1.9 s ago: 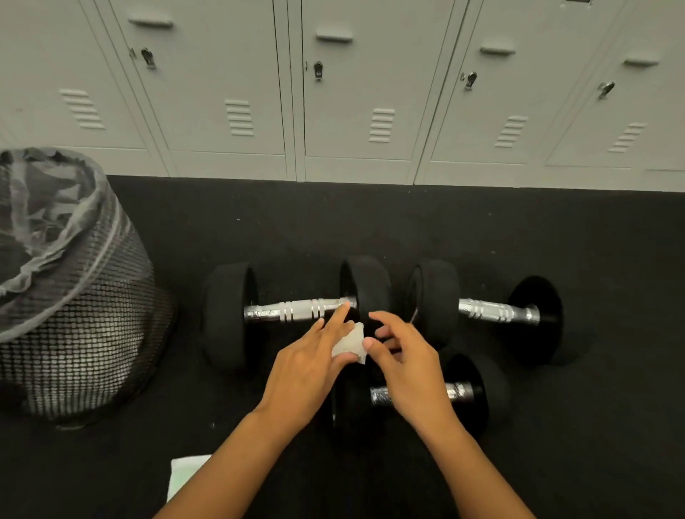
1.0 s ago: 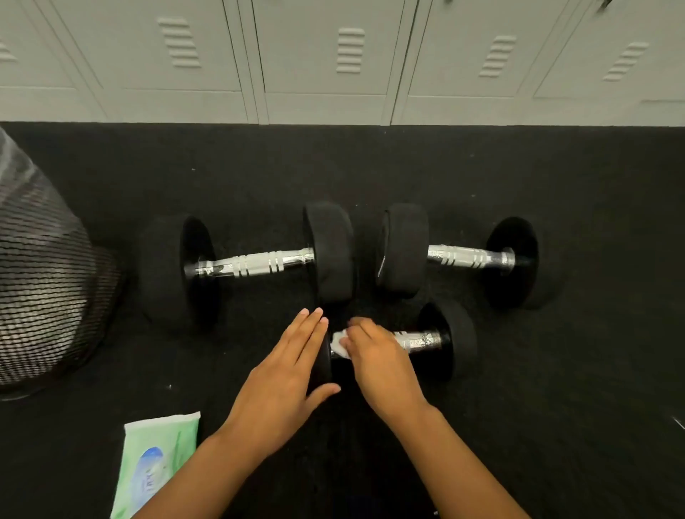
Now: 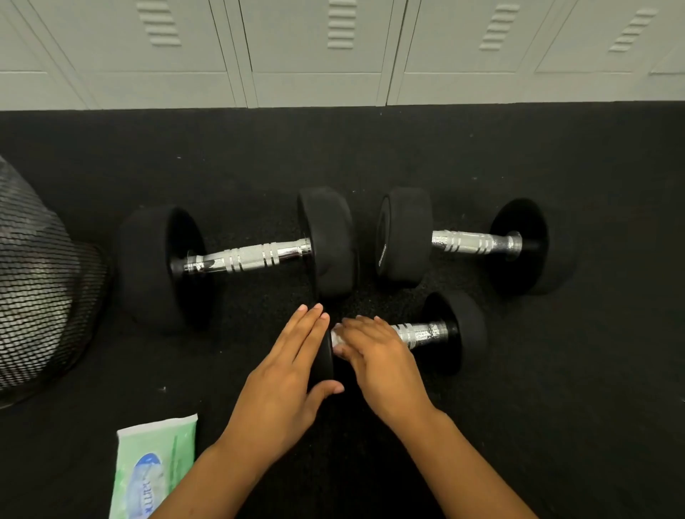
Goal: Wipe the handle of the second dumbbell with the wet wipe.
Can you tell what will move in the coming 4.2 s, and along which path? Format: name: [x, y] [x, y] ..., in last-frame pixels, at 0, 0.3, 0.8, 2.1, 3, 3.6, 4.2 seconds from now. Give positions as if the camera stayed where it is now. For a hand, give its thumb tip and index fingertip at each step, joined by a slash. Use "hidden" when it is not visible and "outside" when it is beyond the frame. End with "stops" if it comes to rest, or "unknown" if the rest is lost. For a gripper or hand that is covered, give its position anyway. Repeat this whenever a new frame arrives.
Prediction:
right hand: [342, 346]/[335, 333] [346, 345]/[335, 337] [345, 331]/[342, 338] [345, 350]/[337, 330] [356, 332]/[349, 340] [341, 326]/[345, 339] [350, 345]/[338, 337]

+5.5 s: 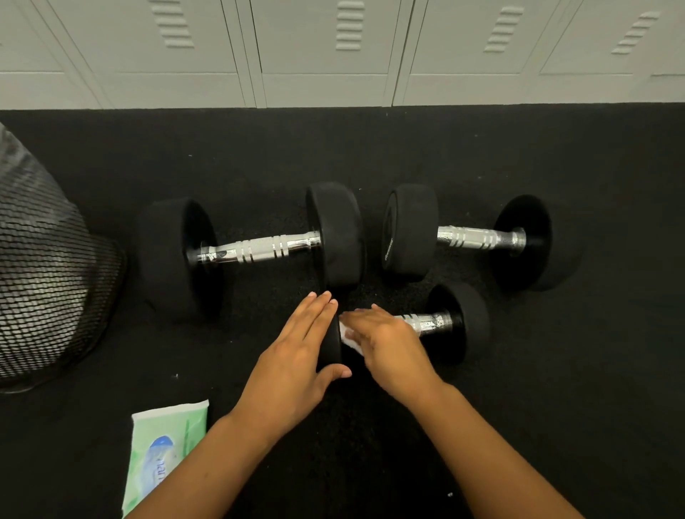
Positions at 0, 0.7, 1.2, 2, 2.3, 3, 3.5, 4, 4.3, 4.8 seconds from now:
white wet wipe: [350, 336] [368, 336] [362, 333] [367, 333] [376, 328] [389, 333] [392, 327] [372, 316] [388, 322] [388, 322]
left hand: [353, 366]/[338, 291] [353, 364]/[338, 289] [352, 366]/[339, 291] [365, 367]/[346, 292] [379, 343]/[376, 336] [379, 362]/[373, 327] [386, 347]/[387, 326] [379, 370]/[388, 329] [389, 355]/[395, 325] [389, 356]/[394, 340]
right hand: [351, 334]/[343, 319] [364, 331]/[356, 327] [360, 327]/[353, 326] [372, 341]/[363, 334] [381, 332]/[373, 319] [445, 325]/[436, 300] [442, 328]/[434, 302] [448, 323]/[460, 281] stops

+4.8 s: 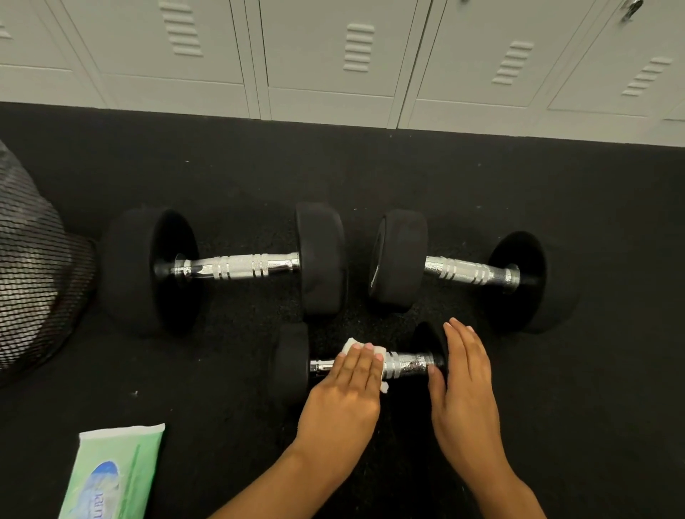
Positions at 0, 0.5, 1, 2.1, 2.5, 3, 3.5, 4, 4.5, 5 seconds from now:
white wet wipe: [366, 354] [378, 356] [393, 363] [390, 368] [384, 363] [400, 365] [412, 345] [423, 346] [423, 350] [425, 363]
left hand: [363, 394]/[372, 374] [369, 382]/[375, 362] [377, 365]/[387, 353] [374, 381]/[389, 361] [376, 355]/[381, 345] [382, 386]/[390, 367] [403, 343]/[391, 342] [414, 342]/[412, 340] [415, 341]/[409, 348] [416, 391]/[422, 375]
right hand: [430, 365]/[443, 321] [431, 361]/[441, 317] [432, 361]/[441, 316] [431, 362]/[441, 319] [432, 363]/[440, 318] [431, 360]/[440, 317] [431, 360]/[442, 317] [431, 360]/[440, 318] [431, 359]/[440, 315] [432, 384]/[441, 318]

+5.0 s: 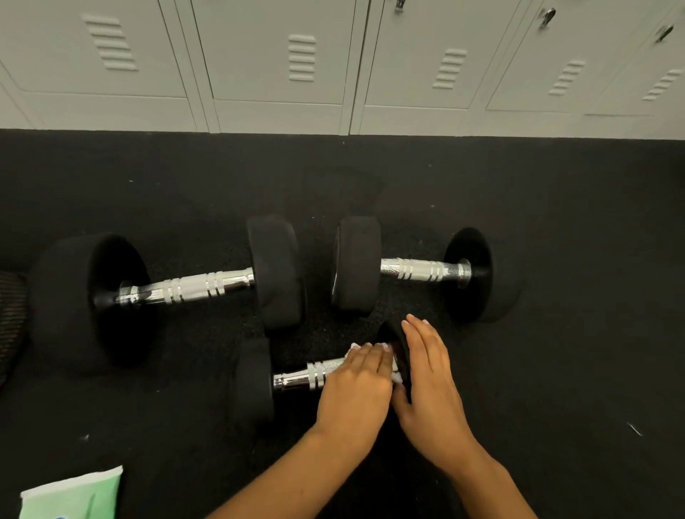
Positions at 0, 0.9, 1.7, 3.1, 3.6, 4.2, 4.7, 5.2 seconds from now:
left hand: [383, 393]/[388, 376] [378, 349]/[381, 353] [382, 351]/[393, 347] [382, 386]/[385, 360] [383, 369]/[388, 362] [379, 386]/[387, 367] [365, 376]/[380, 360] [391, 348]/[379, 368]

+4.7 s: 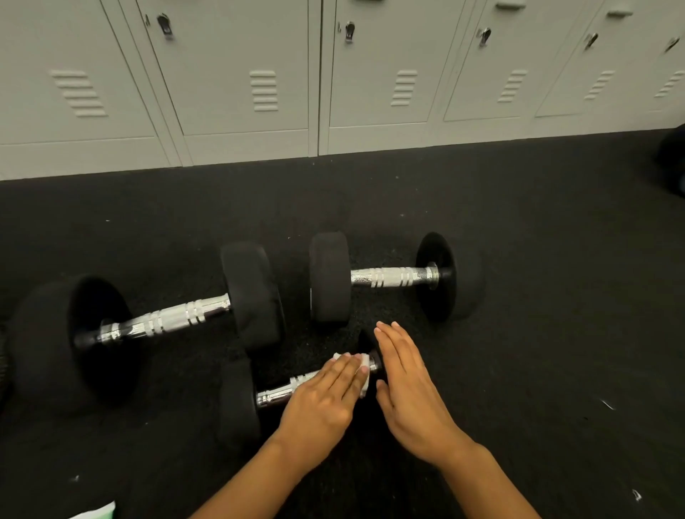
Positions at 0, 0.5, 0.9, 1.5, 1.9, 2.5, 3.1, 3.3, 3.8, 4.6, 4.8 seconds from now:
white wet wipe: [361, 370] [364, 364] [348, 369] [325, 367] [315, 378] [291, 387] [265, 395] [288, 381] [276, 398] [264, 389] [282, 398]
left hand: [347, 383]/[361, 367] [369, 354]/[359, 375] [351, 399]/[353, 353] [284, 421]/[269, 365] [276, 432]/[255, 361] [273, 436]/[260, 365] [272, 438]/[261, 363] [271, 437]/[260, 362] [273, 435]/[260, 360] stops
right hand: [379, 376]/[375, 324] [381, 377]/[373, 323] [356, 389]/[352, 347] [339, 397]/[333, 384] [324, 393]/[316, 362] [277, 403]/[270, 377] [277, 414]/[265, 387] [310, 388]/[290, 370] [295, 413]/[273, 389] [279, 405]/[269, 378] [305, 413]/[276, 388]

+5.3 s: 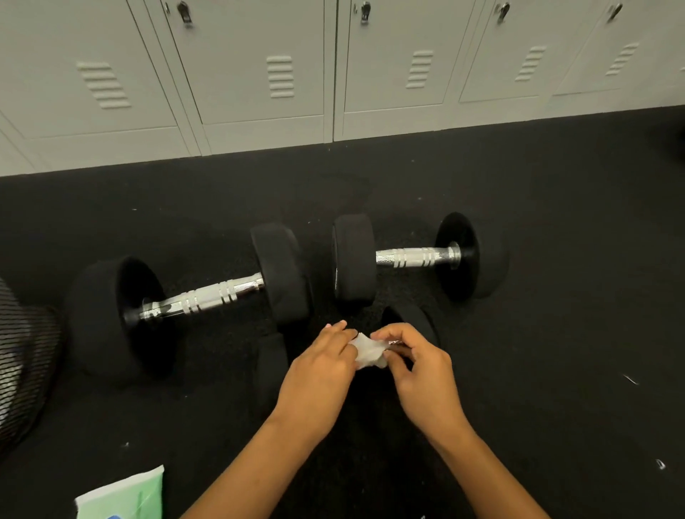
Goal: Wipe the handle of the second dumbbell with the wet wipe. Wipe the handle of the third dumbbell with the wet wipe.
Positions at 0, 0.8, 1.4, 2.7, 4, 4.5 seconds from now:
white wet wipe: [368, 351] [387, 328] [393, 336] [406, 248] [373, 254] [373, 251]
left hand: [350, 385]/[354, 360] [388, 329]/[377, 340] [390, 343]/[387, 336] [381, 241]/[381, 207] [388, 255]/[374, 201] [388, 257]/[373, 203]
right hand: [383, 354]/[372, 336] [407, 346]/[422, 304] [408, 346]/[420, 303] [425, 243]/[421, 236] [382, 252]/[379, 257] [376, 247]/[377, 256]

